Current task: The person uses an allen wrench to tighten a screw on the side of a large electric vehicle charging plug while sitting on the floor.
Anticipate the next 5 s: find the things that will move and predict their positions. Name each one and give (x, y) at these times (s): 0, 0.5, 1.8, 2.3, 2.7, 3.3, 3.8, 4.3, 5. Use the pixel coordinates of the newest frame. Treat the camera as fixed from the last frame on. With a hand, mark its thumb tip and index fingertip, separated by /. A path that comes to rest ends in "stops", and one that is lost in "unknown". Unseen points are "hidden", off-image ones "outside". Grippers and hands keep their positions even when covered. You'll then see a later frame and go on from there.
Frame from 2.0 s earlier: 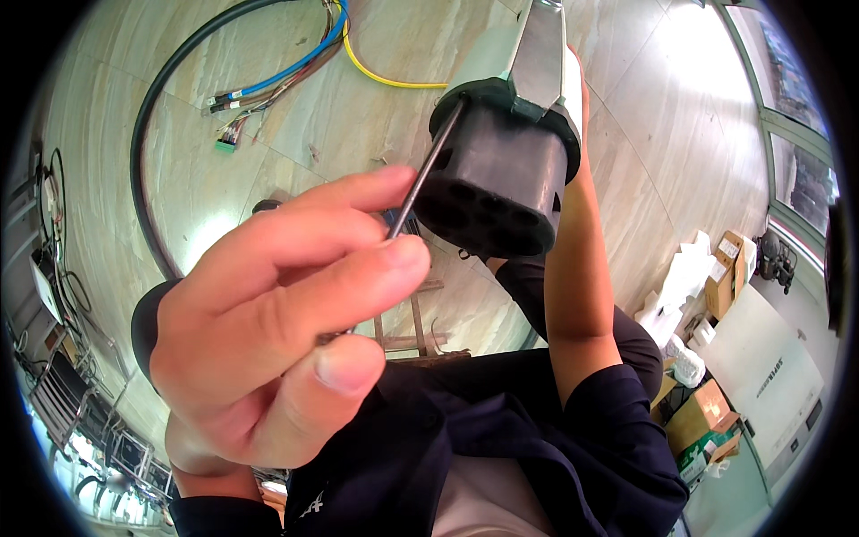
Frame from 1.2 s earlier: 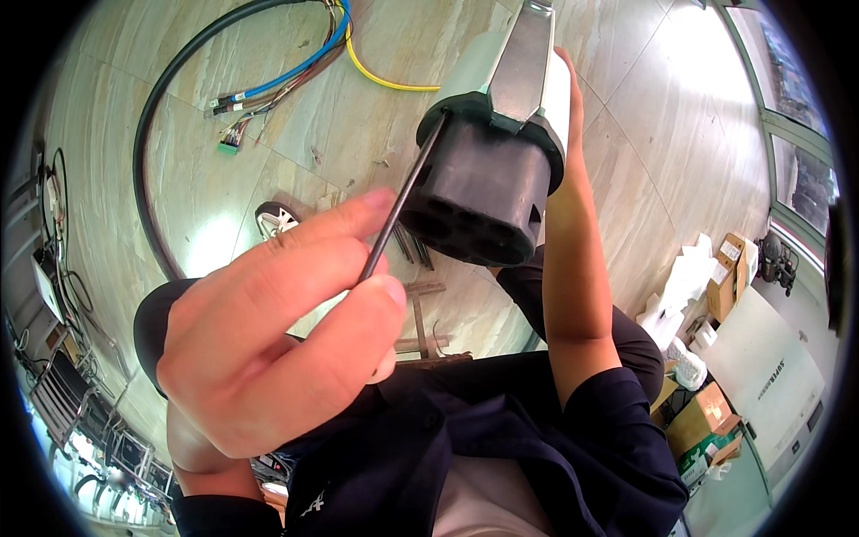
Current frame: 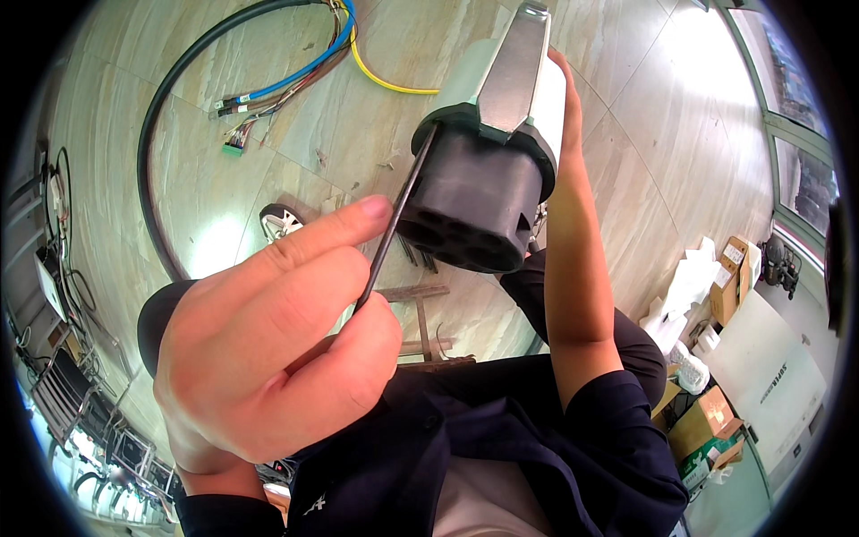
white and black EV charging plug with cable: (491, 129) (492, 120) (493, 109) (484, 109) (472, 103) (494, 25) (499, 3) outside (321, 61)
small black allen wrench: (388, 235) (377, 221) (377, 202) (371, 196) (346, 198) (314, 168) (334, 199) (327, 218) (290, 278)
left hand: (338, 313)/(364, 310) (398, 362)/(375, 275) (309, 344)/(396, 247) (319, 349)/(388, 247) (318, 325)/(362, 239) (270, 166)/(302, 184) (340, 229)/(337, 230) (345, 260)/(341, 249) (303, 333)/(303, 330)
right hand: (491, 89)/(515, 54) (490, 81)/(513, 55) (485, 78)/(518, 51) (475, 86)/(514, 52) (460, 96)/(505, 45) (460, 37)/outside (489, 7)/outside (450, 28)/outside (351, 91)/(355, 47)

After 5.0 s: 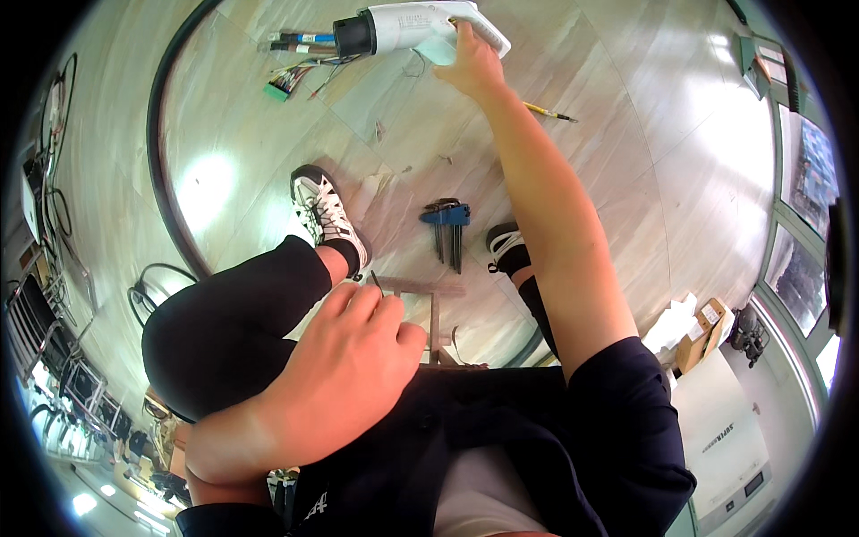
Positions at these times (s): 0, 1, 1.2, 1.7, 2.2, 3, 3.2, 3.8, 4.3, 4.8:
small black allen wrench: (377, 285) (353, 279) (347, 277) (391, 312) (477, 376) (490, 371) (478, 364) (460, 408) (500, 433) (484, 376)
allen wrench set in blue holder: (447, 220) (440, 217) (442, 215) (543, 267) (605, 531) (605, 500) (599, 497) (595, 488) (592, 494) (597, 486)
left hand: (387, 351)/(389, 349) (357, 358)/(346, 356) (354, 336)/(349, 327) (412, 266)/(384, 253) (561, 421)/(543, 345) (538, 404)/(535, 370) (529, 396)/(530, 366) (504, 403)/(536, 338) (509, 432)/(545, 366) (519, 399)/(519, 370)
right hand: (436, 71)/(454, 27) (434, 219)/(458, 204) (440, 216)/(453, 205) (524, 214)/(525, 182) (581, 405)/(602, 361) (576, 402)/(581, 371) (573, 396)/(575, 368) (575, 394)/(577, 372) (575, 398)/(576, 373) (574, 383)/(577, 355)

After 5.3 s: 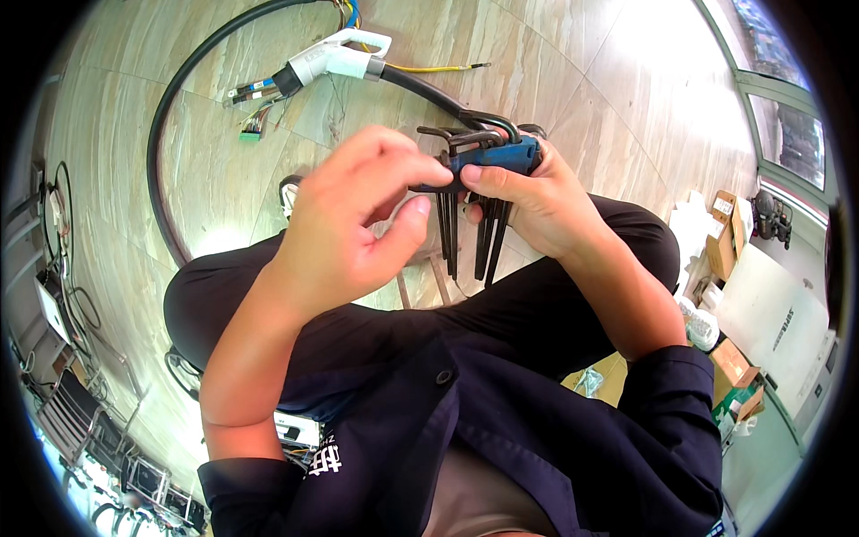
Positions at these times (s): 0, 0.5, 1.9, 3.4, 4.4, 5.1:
small black allen wrench: (358, 189) (340, 212) (366, 161) (360, 146) (366, 145) (425, 207)
allen wrench set in blue holder: (478, 166) (468, 178) (455, 197) (458, 195) (465, 192) (469, 172)
left hand: (419, 200)/(439, 175) (342, 120)/(369, 87) (324, 115)/(349, 67) (279, 110)/(308, 94) (302, 105)/(316, 104) (391, 180)/(388, 173)
right hand: (469, 174)/(466, 159) (466, 180)/(465, 166) (454, 204)/(456, 193) (452, 210)/(455, 194) (456, 208)/(460, 186) (466, 175)/(463, 159)

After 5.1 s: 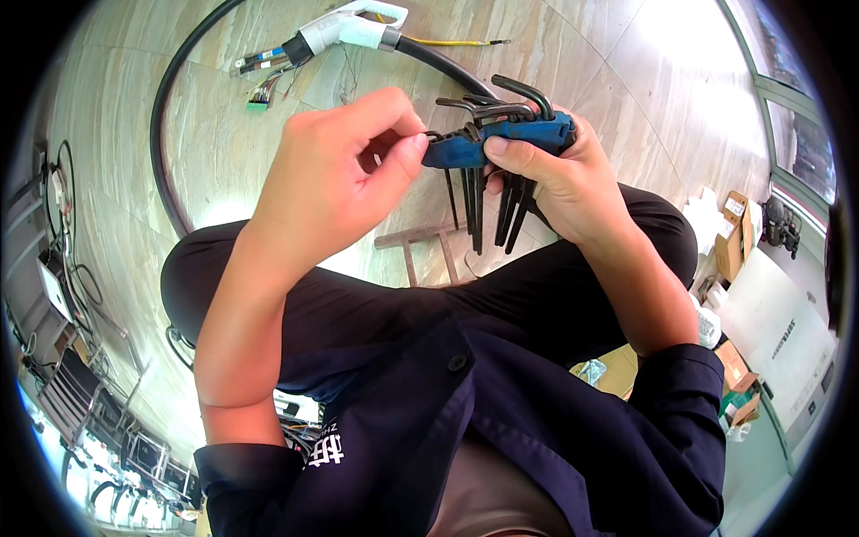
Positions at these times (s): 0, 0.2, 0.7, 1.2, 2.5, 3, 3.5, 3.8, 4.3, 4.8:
small black allen wrench: (447, 177) (450, 176) (448, 178) (429, 137) (375, 106) (382, 101) (393, 107) (363, 111) (367, 109) (397, 117)
allen wrench set in blue holder: (495, 144) (498, 141) (498, 142) (491, 150) (492, 162) stops
left hand: (411, 146)/(408, 139) (415, 145)/(421, 126) (431, 160)/(432, 131) (403, 97)/(412, 85) (298, 64)/(321, 39) (313, 53)/(332, 41) (344, 58)/(362, 54) (288, 59)/(310, 50) (288, 66)/(313, 52) (355, 84)/(358, 66)
right hand: (493, 145)/(489, 130) (499, 141)/(495, 125) (497, 145)/(494, 126) (485, 163)/(485, 143) (482, 170)/(488, 157) (483, 164)/(489, 158) (479, 170)/(486, 164) (469, 183)/(482, 169) (474, 178)/(481, 163) (482, 171)/(487, 160)

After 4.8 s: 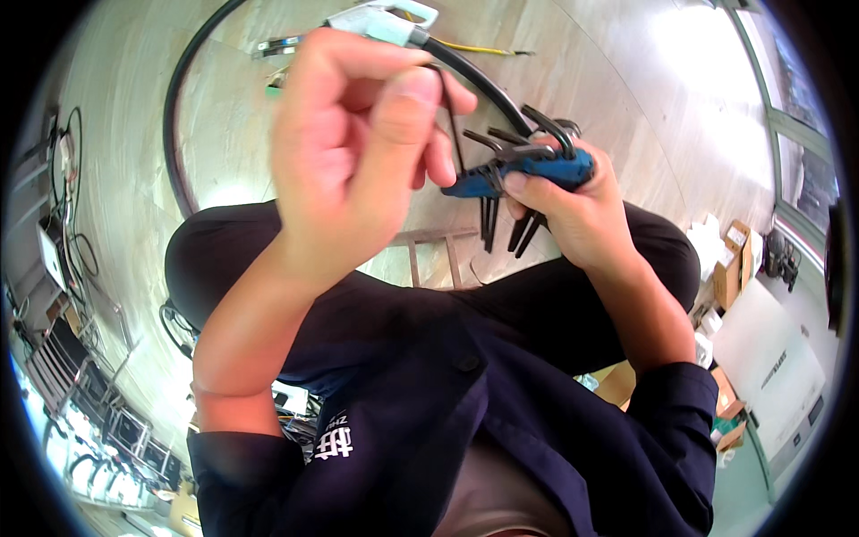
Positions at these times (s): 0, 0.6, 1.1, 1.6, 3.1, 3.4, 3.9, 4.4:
allen wrench set in blue holder: (518, 175) (522, 121) (411, 90) (203, 91) hidden outside outside outside
left hand: (414, 79)/(419, 61) (482, 149)/(464, 109) (376, 80)/(368, 88) (169, 187)/(196, 138) unknown
right hand: (510, 180)/(515, 169) (521, 117)/(522, 101) (395, 95)/(398, 89) (172, 123)/(221, 115) unknown

